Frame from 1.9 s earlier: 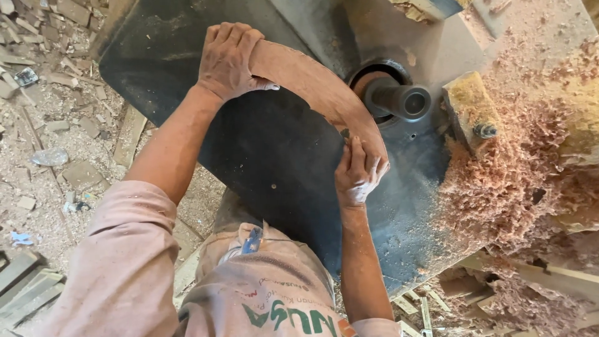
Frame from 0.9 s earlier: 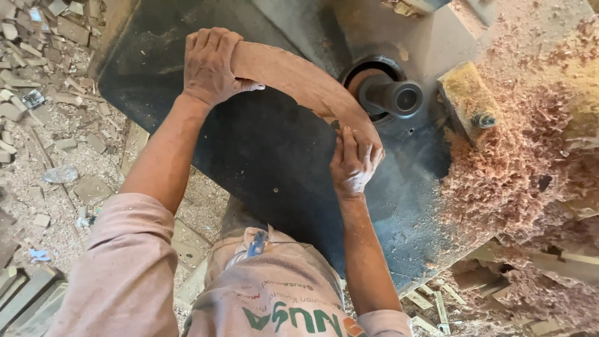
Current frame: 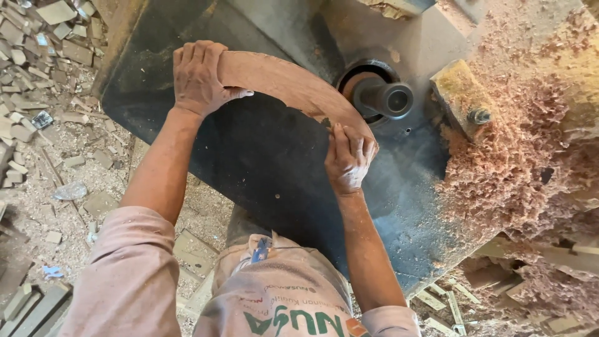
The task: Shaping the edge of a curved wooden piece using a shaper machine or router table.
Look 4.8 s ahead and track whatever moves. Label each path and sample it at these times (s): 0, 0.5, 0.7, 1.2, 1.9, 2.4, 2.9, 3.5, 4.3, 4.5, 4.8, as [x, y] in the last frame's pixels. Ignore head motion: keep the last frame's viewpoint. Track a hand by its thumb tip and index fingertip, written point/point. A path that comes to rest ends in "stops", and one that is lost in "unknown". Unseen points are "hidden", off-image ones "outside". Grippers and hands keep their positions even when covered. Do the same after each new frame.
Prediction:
curved reddish wooden piece: [294, 86] [288, 81] [287, 88] [312, 101] [304, 90] [299, 87] [295, 83] [295, 83] [292, 81] stops
left hand: [255, 89]/[222, 51] [248, 86]/[213, 50] [250, 94]/[218, 55] [271, 98]/[246, 61] [268, 91]/[238, 52] [262, 88]/[233, 50] [256, 85]/[228, 49] [256, 83]/[223, 48] [252, 85]/[218, 47] stops
right hand: [336, 133]/[337, 125] [331, 128]/[332, 120] [332, 137]/[333, 129] [348, 151]/[351, 143] [344, 142]/[345, 134] [341, 139]/[342, 131] [338, 135]/[339, 127] [338, 132]/[338, 123] [333, 127]/[335, 120] stops

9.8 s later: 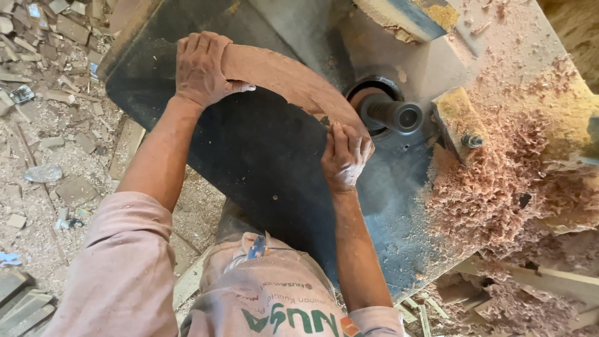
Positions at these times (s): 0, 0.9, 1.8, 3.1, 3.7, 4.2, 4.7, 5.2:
curved reddish wooden piece: [294, 81] [291, 77] [288, 74] [279, 71] [298, 91] [300, 88] stops
left hand: [256, 83]/[227, 44] [251, 79]/[220, 41] [247, 79]/[214, 40] [234, 80]/[203, 39] [250, 95]/[228, 54] [250, 94]/[229, 53] [252, 93]/[228, 50] [250, 91]/[225, 48]
right hand: [333, 131]/[335, 125] [330, 126]/[332, 119] [328, 122]/[330, 115] [323, 115]/[322, 108] [335, 138]/[336, 132] [337, 133]/[339, 126] [335, 131]/[337, 125] [335, 129]/[336, 122]

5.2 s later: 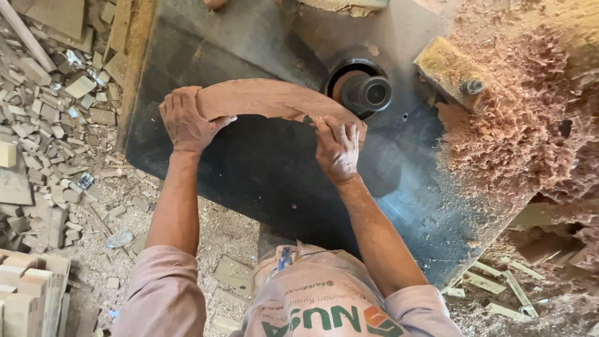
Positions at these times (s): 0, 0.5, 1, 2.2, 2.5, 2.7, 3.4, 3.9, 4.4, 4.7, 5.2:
curved reddish wooden piece: [272, 98] [269, 98] [268, 97] [261, 97] [260, 97] [258, 98] [266, 162] [283, 175] [281, 177] [277, 175] [281, 162]
left hand: [234, 119]/[199, 91] [232, 118]/[197, 91] [231, 119]/[194, 92] [227, 120]/[190, 95] [226, 122]/[188, 97] [226, 123]/[186, 97] [226, 175]/[199, 151] [240, 185]/[213, 159] [235, 187]/[207, 164] [234, 186]/[207, 161] [241, 166]/[215, 136]
right hand: [319, 126]/[317, 119] [316, 124]/[315, 118] [316, 124]/[313, 117] [311, 122]/[307, 115] [310, 122]/[306, 115] [310, 121]/[304, 115] [317, 199]/[316, 189] [354, 209]/[361, 200] [365, 205]/[363, 209] [370, 230]/[370, 236] [324, 210]/[328, 206]

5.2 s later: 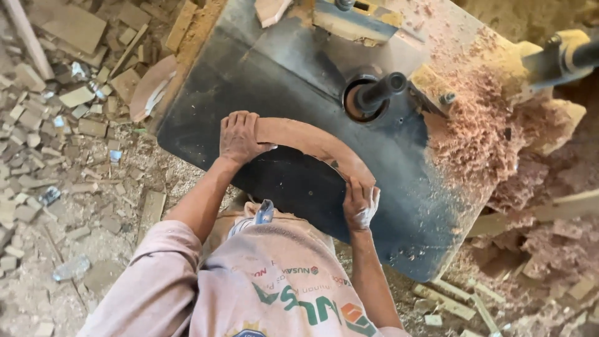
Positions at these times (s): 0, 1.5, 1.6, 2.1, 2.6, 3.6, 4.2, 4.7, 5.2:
curved reddish wooden piece: [313, 140] [312, 94] [312, 93] [310, 92] [307, 91] [304, 90] stops
left hand: [272, 147]/[256, 118] [273, 109]/[254, 83] [272, 109]/[254, 84] [271, 109]/[252, 82] [267, 108]/[248, 81] [263, 108]/[243, 82] [262, 109]/[241, 83] stops
right hand: [347, 181]/[352, 176] [357, 125]/[358, 119] [357, 124]/[357, 118] [354, 124]/[354, 118] [351, 122]/[352, 116] [348, 120]/[349, 113] [348, 118]/[348, 112] stops

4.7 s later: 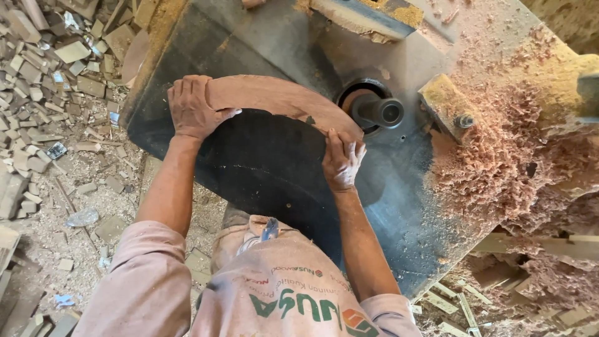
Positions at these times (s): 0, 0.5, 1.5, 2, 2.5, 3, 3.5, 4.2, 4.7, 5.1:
left hand: [235, 111]/[208, 82] [232, 113]/[206, 83] [249, 113]/[217, 85] [252, 109]/[220, 83] [251, 106]/[218, 81] [249, 104]/[215, 78] [246, 102]/[212, 76] [245, 100]/[212, 73] [241, 104]/[211, 74] [239, 105]/[210, 74]
right hand: [329, 138]/[331, 131] [327, 136]/[328, 128] [333, 149]/[334, 143] [337, 145]/[337, 140] [337, 142]/[337, 137] [337, 140]/[337, 134] [334, 139]/[335, 132] [333, 135]/[334, 129] stops

